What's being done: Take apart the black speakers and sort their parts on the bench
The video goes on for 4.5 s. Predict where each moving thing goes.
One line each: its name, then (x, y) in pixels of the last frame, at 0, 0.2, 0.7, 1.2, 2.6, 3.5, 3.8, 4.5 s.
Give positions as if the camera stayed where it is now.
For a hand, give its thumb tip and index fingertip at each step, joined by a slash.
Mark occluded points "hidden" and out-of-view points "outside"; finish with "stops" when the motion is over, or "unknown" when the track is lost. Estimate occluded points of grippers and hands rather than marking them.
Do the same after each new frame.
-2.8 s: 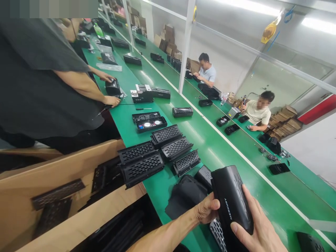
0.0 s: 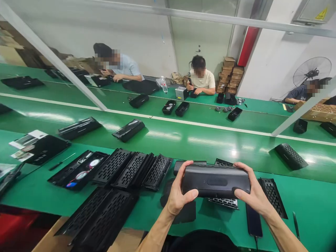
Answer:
black speaker: (216, 181) (216, 188) (218, 208) (221, 221) (220, 216) (237, 182) (242, 140) (243, 142)
black mesh fabric sheet: (176, 200) (176, 200) (176, 200) (176, 200) (176, 200) (176, 200) (176, 200) (184, 188)
left hand: (196, 191)/(192, 162) (197, 193)/(194, 169) (195, 206)/(194, 188) unknown
right hand: (234, 189)/(236, 165) (234, 195)/(236, 174) (235, 218)/(234, 198) (238, 216)/(236, 209) (238, 222)/(234, 210) (255, 193)/(253, 180) (251, 145)/(253, 148) (262, 156)/(264, 158)

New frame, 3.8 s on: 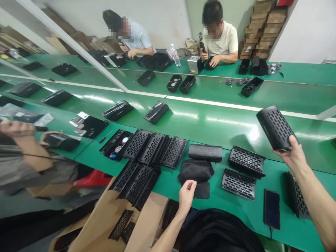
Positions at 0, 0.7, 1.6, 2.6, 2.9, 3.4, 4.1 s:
black perforated grille panel: (239, 184) (239, 184) (238, 185) (239, 187) (233, 190) (229, 193) (235, 204)
black mesh fabric sheet: (196, 172) (199, 170) (238, 185) (239, 187) (233, 191) (229, 194) (235, 203)
left hand: (197, 180)/(196, 184) (201, 169)/(203, 173) (211, 187)/(214, 182) (206, 179)/(205, 175) (221, 181)/(220, 182) (213, 181)/(215, 179) (209, 186)/(214, 178)
right hand: (286, 135)/(288, 138) (300, 151)/(302, 153) (252, 185)/(256, 189) (253, 187)/(254, 189) (249, 189)/(249, 189) (248, 191)/(249, 189) (266, 195)/(264, 194)

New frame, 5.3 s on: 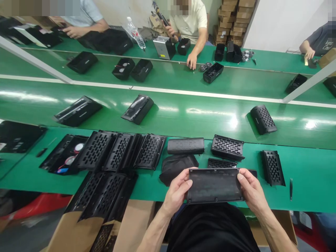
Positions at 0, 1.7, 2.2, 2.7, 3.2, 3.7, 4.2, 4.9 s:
black speaker: (138, 109) (138, 109) (141, 103) (189, 131) (196, 166) (193, 164) (192, 159) (207, 181)
black perforated grille panel: (215, 185) hidden hidden hidden (182, 169) hidden hidden hidden
right hand: (238, 174)/(236, 174) (140, 111)/(144, 113) (145, 100)/(146, 104) (205, 123)/(194, 126) (209, 179)/(219, 137) (208, 172)/(211, 136) (211, 178)/(233, 140) (234, 189)/(260, 164)

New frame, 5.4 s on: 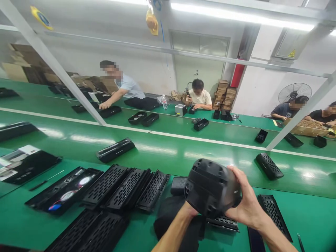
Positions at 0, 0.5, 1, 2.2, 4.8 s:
black speaker: (211, 188) (219, 192) (220, 235) (224, 251) (246, 162)
black mesh fabric sheet: (184, 238) (184, 238) hidden hidden (193, 237)
left hand: (196, 185)/(214, 169) (198, 206)/(194, 175) (200, 214)/(198, 206) (202, 243)/(202, 218) (182, 238)/(182, 242)
right hand: (223, 198)/(229, 168) (237, 204)/(241, 169) (241, 227)/(239, 214) outside/(243, 234) (241, 203)/(242, 207)

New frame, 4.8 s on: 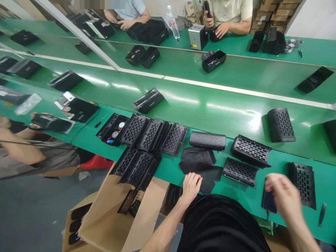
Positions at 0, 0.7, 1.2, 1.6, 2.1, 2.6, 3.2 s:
black perforated grille panel: (240, 172) (240, 172) (240, 172) (239, 172) (240, 179) (239, 189) (238, 195)
black mesh fabric sheet: (209, 178) (216, 184) (239, 175) (238, 173) (239, 180) (237, 188) (235, 194)
left hand: (200, 176)/(201, 178) (212, 185)/(213, 188) (230, 166)/(229, 165) (227, 163)/(225, 164) (227, 165)/(220, 168) (224, 173)/(220, 170) (216, 181)/(219, 171)
right hand: (268, 176)/(266, 177) (218, 190)/(216, 180) (253, 175)/(252, 177) (254, 174)/(255, 175) (255, 178)/(254, 180) (260, 186)/(257, 187) (265, 195)/(263, 192)

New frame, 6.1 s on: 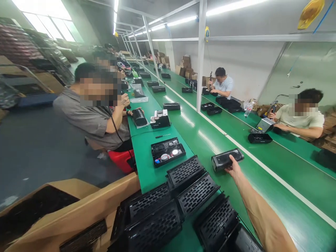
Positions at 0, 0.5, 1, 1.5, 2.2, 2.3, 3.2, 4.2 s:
black speaker: (227, 160) outside hidden hidden hidden hidden hidden hidden
right hand: (230, 155)/(229, 157) outside unknown

